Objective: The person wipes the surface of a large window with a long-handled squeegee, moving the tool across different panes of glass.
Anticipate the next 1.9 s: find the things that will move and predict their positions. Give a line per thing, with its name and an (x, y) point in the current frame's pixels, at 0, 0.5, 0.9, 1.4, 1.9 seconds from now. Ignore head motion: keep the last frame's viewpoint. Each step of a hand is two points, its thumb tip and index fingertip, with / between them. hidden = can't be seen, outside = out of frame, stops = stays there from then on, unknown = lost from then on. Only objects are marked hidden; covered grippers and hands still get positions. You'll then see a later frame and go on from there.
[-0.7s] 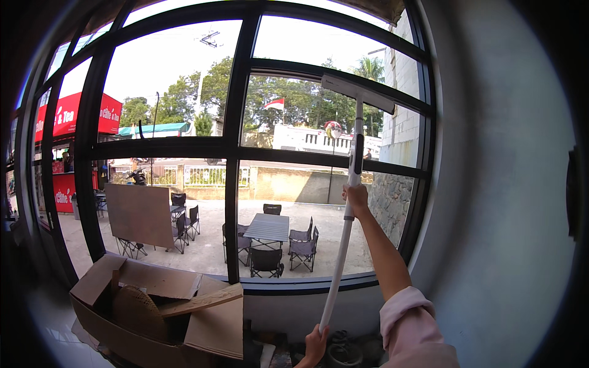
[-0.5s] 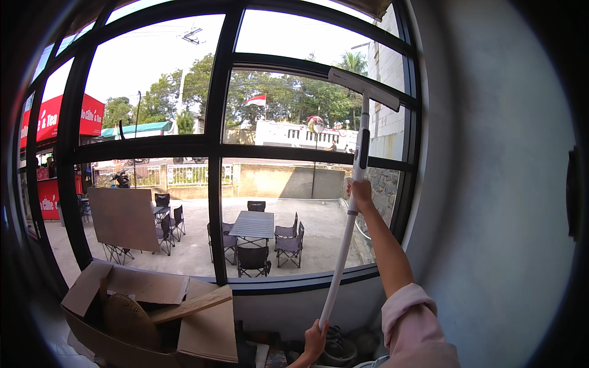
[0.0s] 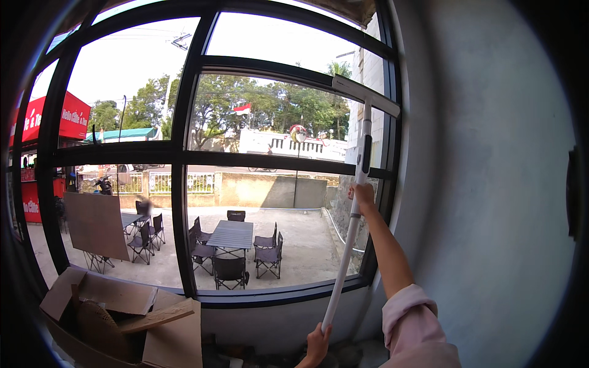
white long-handled squeegee: (355, 215) (348, 218) (286, 224) (261, 224) (245, 231)
left hand: (330, 325)/(326, 328) (335, 321)/(330, 327) (298, 332)/(296, 338) (268, 342)/(278, 347) (249, 318)/(258, 327)
right hand: (352, 184)/(351, 189) (342, 189)/(342, 192) (277, 194)/(278, 199) (249, 195)/(268, 182) (239, 196)/(255, 180)

